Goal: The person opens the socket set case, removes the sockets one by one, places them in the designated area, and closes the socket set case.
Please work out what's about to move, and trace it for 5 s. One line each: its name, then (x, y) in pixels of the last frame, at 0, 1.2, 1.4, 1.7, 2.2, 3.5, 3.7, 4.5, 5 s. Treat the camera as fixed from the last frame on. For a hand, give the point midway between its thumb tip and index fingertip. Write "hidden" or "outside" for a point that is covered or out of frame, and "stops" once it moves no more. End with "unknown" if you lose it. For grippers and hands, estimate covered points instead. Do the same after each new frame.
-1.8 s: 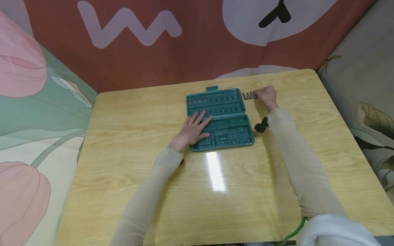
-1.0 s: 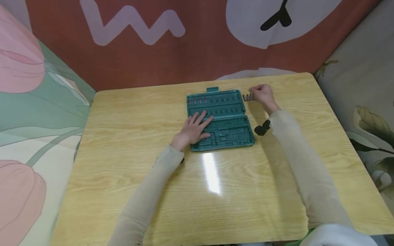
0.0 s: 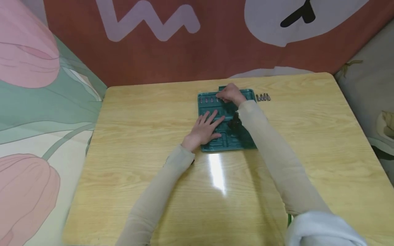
small metal socket: (217, 100) (218, 100) (221, 100) (230, 98) (268, 95) (273, 97) stops
right hand: (219, 97) (219, 94) (221, 95) (231, 93) (269, 88) (275, 93) (275, 94) (262, 88) (216, 93)

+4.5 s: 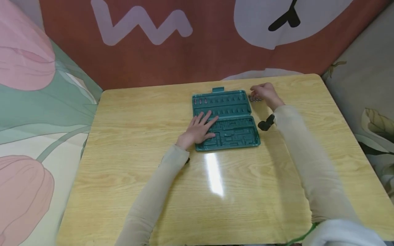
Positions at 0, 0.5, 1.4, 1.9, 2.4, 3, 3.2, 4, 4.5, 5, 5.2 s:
small metal socket: (206, 101) (206, 101) (206, 101) (207, 98) (210, 98) (240, 97) (249, 95) (266, 97) stops
right hand: (253, 88) (209, 95) (208, 96) (208, 95) (212, 93) (241, 92) (250, 90) (266, 93) stops

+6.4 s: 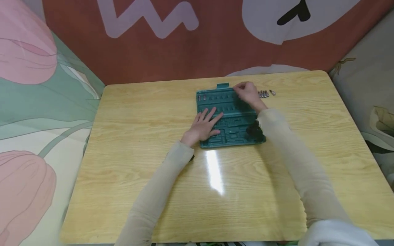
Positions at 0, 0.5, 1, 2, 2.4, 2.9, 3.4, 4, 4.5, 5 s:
small metal socket: (205, 98) (205, 98) (205, 98) (205, 96) (207, 95) (240, 86) (278, 88) (279, 93) stops
right hand: (237, 87) (211, 93) (208, 96) (207, 93) (208, 91) (242, 81) (279, 83) (281, 88) stops

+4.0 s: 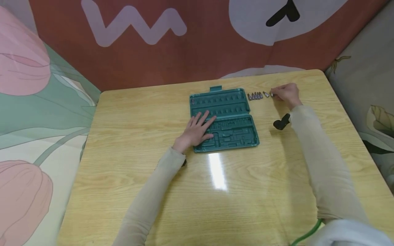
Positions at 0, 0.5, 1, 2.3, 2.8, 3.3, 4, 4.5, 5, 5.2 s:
small metal socket: (193, 102) (193, 102) (193, 102) (193, 102) (193, 102) (193, 102) (192, 102) (191, 98) (194, 97) (202, 92)
right hand: (274, 89) (272, 91) (273, 91) (273, 88) (220, 86) (195, 97) (193, 98) (193, 95) (196, 92) (203, 88)

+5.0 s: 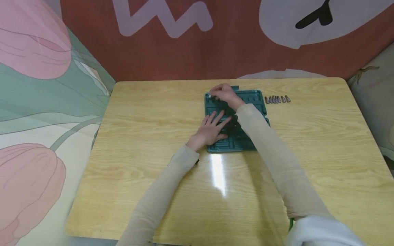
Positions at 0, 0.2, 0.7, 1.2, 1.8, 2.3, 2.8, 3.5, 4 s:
small metal socket: (210, 96) (220, 91) (258, 88) (289, 90) (294, 98) stops
right hand: (213, 91) (221, 86) (260, 83) (290, 84) (294, 95) (293, 97) (294, 96) (302, 97) (280, 100)

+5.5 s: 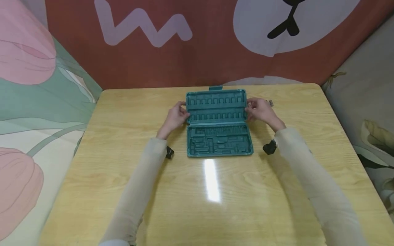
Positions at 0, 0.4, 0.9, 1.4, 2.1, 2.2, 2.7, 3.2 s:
green plastic socket set case: (218, 123) (218, 122) (219, 135) (219, 138) (217, 139) (216, 138) (218, 124) (219, 121)
left hand: (190, 108) (189, 109) (188, 121) (187, 132) (201, 138) (204, 139) (216, 127) (218, 125)
right hand: (247, 104) (249, 104) (252, 119) (251, 131) (235, 140) (233, 141) (229, 127) (226, 126)

